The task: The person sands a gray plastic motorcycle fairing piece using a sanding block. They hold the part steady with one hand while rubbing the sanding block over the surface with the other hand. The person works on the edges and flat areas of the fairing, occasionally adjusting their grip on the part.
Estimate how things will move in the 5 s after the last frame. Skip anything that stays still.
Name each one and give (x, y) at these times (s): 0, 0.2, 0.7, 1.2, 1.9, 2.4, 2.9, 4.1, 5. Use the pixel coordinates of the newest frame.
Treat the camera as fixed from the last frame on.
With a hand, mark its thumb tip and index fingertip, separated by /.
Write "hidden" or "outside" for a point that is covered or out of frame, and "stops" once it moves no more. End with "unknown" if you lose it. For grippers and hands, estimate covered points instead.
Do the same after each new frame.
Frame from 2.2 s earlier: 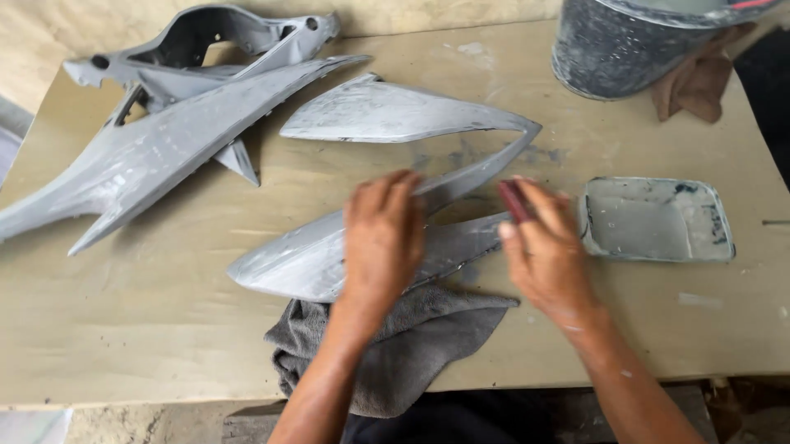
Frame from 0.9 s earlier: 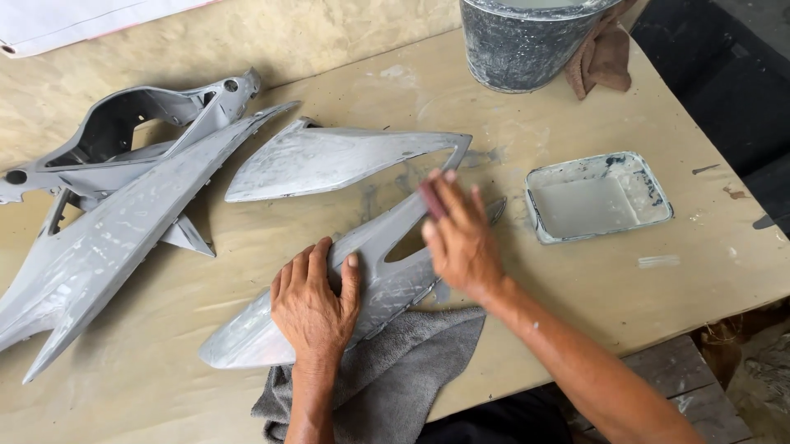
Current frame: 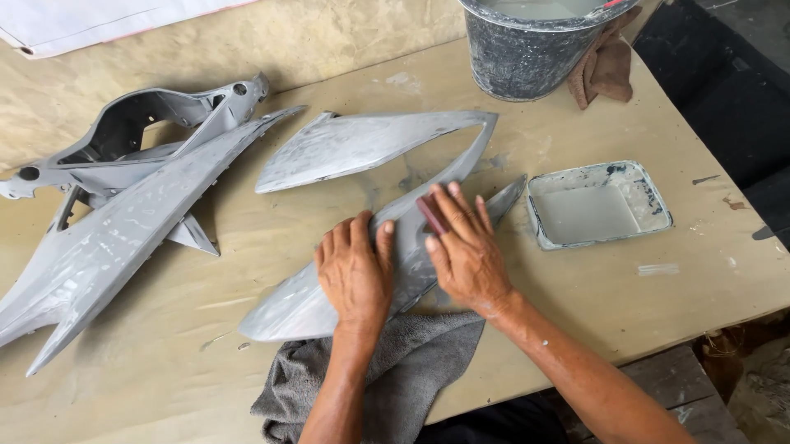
gray forked V-shaped fairing piece: (402, 215) (413, 206) (395, 221) (388, 224) (384, 222) (379, 228) (375, 231) (373, 233) (378, 227)
small maroon sanding block: (432, 215) (429, 232) (416, 265) (410, 270) (395, 288) (383, 301) (381, 305) (433, 239) (413, 265)
left hand: (389, 224)/(368, 216) (401, 220)/(387, 208) (366, 235)/(375, 207) (358, 236)/(369, 215) (356, 235)/(364, 215) (343, 233)/(359, 211) (321, 233)/(354, 213) stops
right hand: (433, 237)/(427, 205) (430, 250)/(426, 225) (423, 273)/(405, 262) (429, 266)/(398, 268) (409, 285)/(384, 283) (403, 292)/(370, 299) (396, 299)/(370, 300) (445, 242)/(418, 233) (415, 281)/(404, 257)

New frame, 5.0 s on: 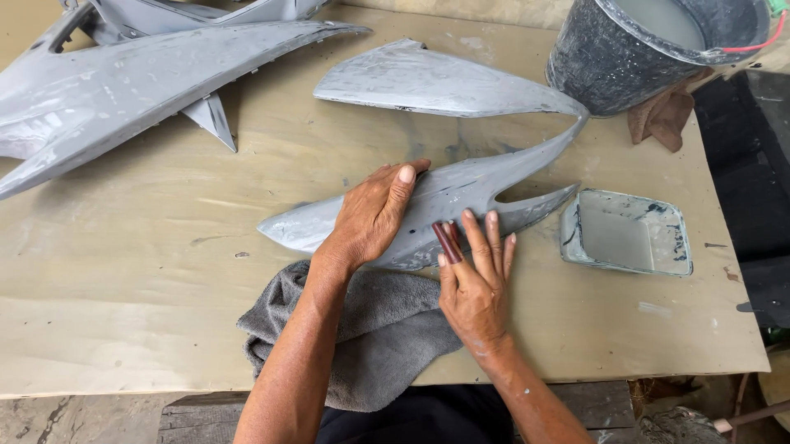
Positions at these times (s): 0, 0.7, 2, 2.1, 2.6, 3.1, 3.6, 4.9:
gray forked V-shaped fairing piece: (451, 189) (444, 191) (442, 187) (440, 187) (438, 186) (434, 185) (444, 189) (445, 195)
small maroon sanding block: (448, 242) (453, 234) (449, 216) (427, 226) (428, 217) (449, 207) (475, 201) (412, 257)
left hand: (402, 170)/(426, 168) (395, 166)/(426, 168) (396, 166)/(427, 168) (396, 166)/(427, 167) (384, 165)/(424, 165) (382, 164)/(423, 164) (385, 163)/(427, 164) (375, 156)/(427, 163)
right hand: (443, 257)/(442, 230) (457, 242)/(448, 219) (445, 227)/(445, 195) (425, 239)/(419, 208) (429, 227)/(425, 198) (448, 219)/(444, 189) (472, 212)/(471, 183) (416, 265)/(395, 244)

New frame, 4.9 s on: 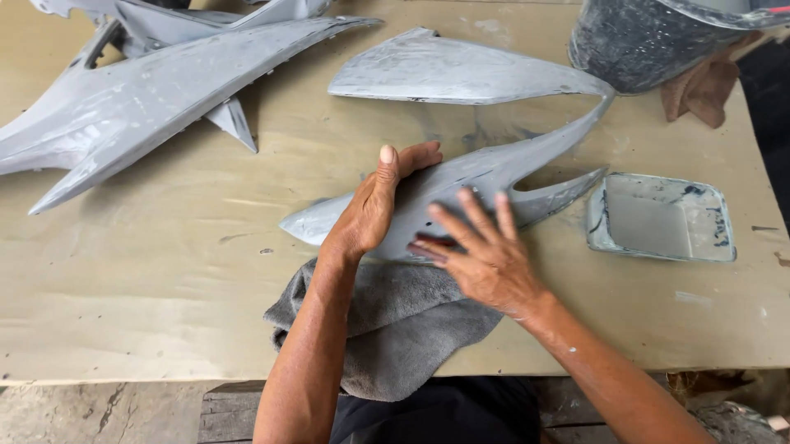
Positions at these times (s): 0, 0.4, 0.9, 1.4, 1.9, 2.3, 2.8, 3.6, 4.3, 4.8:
gray forked V-shaped fairing piece: (459, 183) (454, 184) (453, 185) (453, 185) (452, 181) (442, 186) (445, 185) stops
small maroon sanding block: (431, 248) (407, 259) (411, 258) (420, 259) (435, 236) (447, 227) (457, 215) (441, 214) stops
right hand: (436, 255)/(413, 236) (415, 266)/(397, 251) (425, 261)/(405, 250) (434, 261)/(411, 251) (447, 243)/(423, 225) (453, 234)/(434, 212) (463, 226)/(448, 204) (447, 221)/(433, 199) stops

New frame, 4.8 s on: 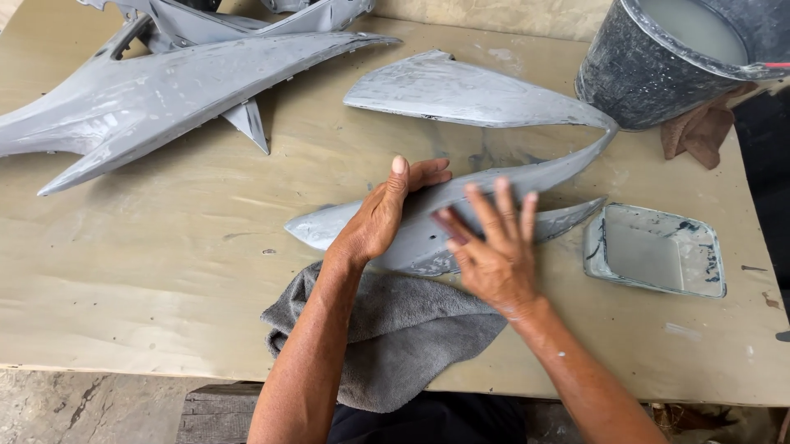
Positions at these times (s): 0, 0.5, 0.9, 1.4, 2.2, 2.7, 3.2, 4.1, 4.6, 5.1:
gray forked V-shaped fairing piece: (457, 195) (462, 191) (468, 193) (491, 197) (495, 202) stops
small maroon sanding block: (451, 226) (438, 237) (458, 237) (535, 222) (534, 225) (494, 243) (464, 251) (460, 251) (479, 244) (544, 233)
left hand: (400, 159)/(448, 168) (397, 163)/(447, 169) (414, 168)/(451, 177) (455, 237)/(460, 179) (470, 246)/(467, 185) (466, 243)/(468, 185) (461, 203)/(475, 182) (454, 201)/(472, 181) (455, 201)/(475, 182) (463, 205)/(472, 184)
right hand: (454, 233)/(443, 210) (442, 248)/(430, 226) (462, 246)/(453, 221) (527, 238)/(529, 211) (529, 238)/(528, 219) (494, 253)/(493, 240) (469, 261)/(458, 237) (464, 263)/(454, 248) (481, 256)/(478, 246) (536, 245)/(539, 229)

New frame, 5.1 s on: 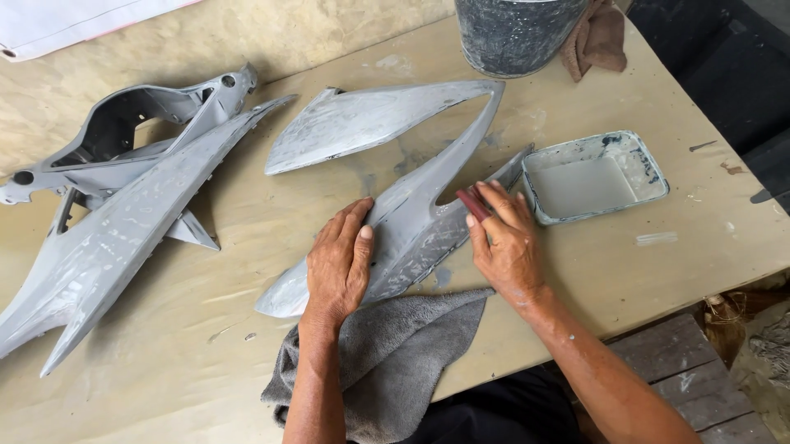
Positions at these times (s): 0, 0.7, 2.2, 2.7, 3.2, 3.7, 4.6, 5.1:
gray forked V-shaped fairing piece: (401, 207) (402, 207) (405, 199) (424, 185) (405, 195) (398, 197) stops
small maroon sanding block: (473, 203) (457, 215) (472, 204) (474, 199) (468, 204) (471, 193) (441, 219) (417, 233)
left hand: (365, 230)/(373, 202) (401, 250)/(370, 203) (420, 233)/(382, 190) (439, 228)/(410, 166) (412, 243)/(389, 184) (415, 226)/(382, 188) (387, 221)/(384, 175) (389, 221)/(384, 175)
right hand: (469, 218)/(467, 202) (457, 228)/(456, 214) (467, 219)/(467, 201) (470, 214)/(469, 195) (467, 219)/(466, 208) (470, 210)/(471, 191) (439, 235)/(440, 225) (415, 248)/(411, 237)

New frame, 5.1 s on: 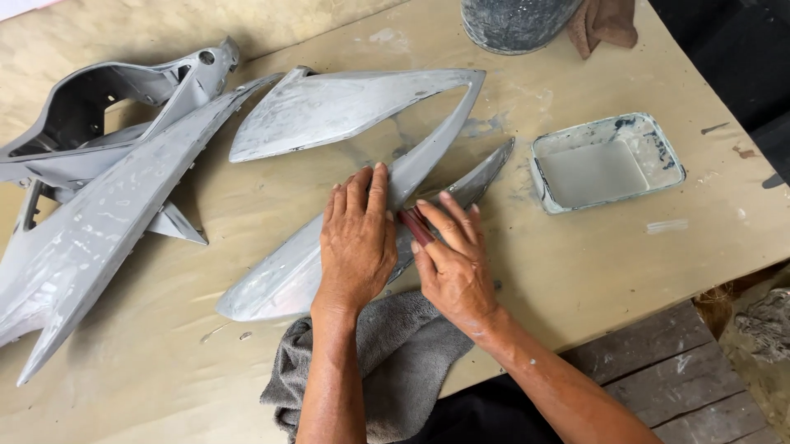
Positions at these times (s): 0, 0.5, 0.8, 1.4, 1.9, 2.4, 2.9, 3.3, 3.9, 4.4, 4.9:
small maroon sanding block: (416, 226) (410, 224) (409, 224) (410, 220) (413, 230) (412, 224) (413, 225) (437, 210) (414, 226) (430, 218) (462, 196)
left hand: (387, 214)/(382, 164) (383, 221)/(382, 166) (383, 220)/(382, 167) (383, 220)/(384, 167) (380, 221)/(384, 166) (377, 226)/(383, 168) (380, 227)/(380, 168) (388, 222)/(380, 168) (389, 223)/(376, 169) (393, 222)/(377, 171) (408, 217)/(377, 173)
right hand: (414, 243)/(409, 231) (409, 239)/(402, 227) (407, 239)/(402, 227) (409, 236)/(401, 220) (411, 245)/(405, 234) (409, 240)/(402, 231) (413, 239)/(407, 231) (438, 225)/(436, 220) (414, 243)/(412, 239) (432, 232)/(430, 224) (462, 209)/(460, 203)

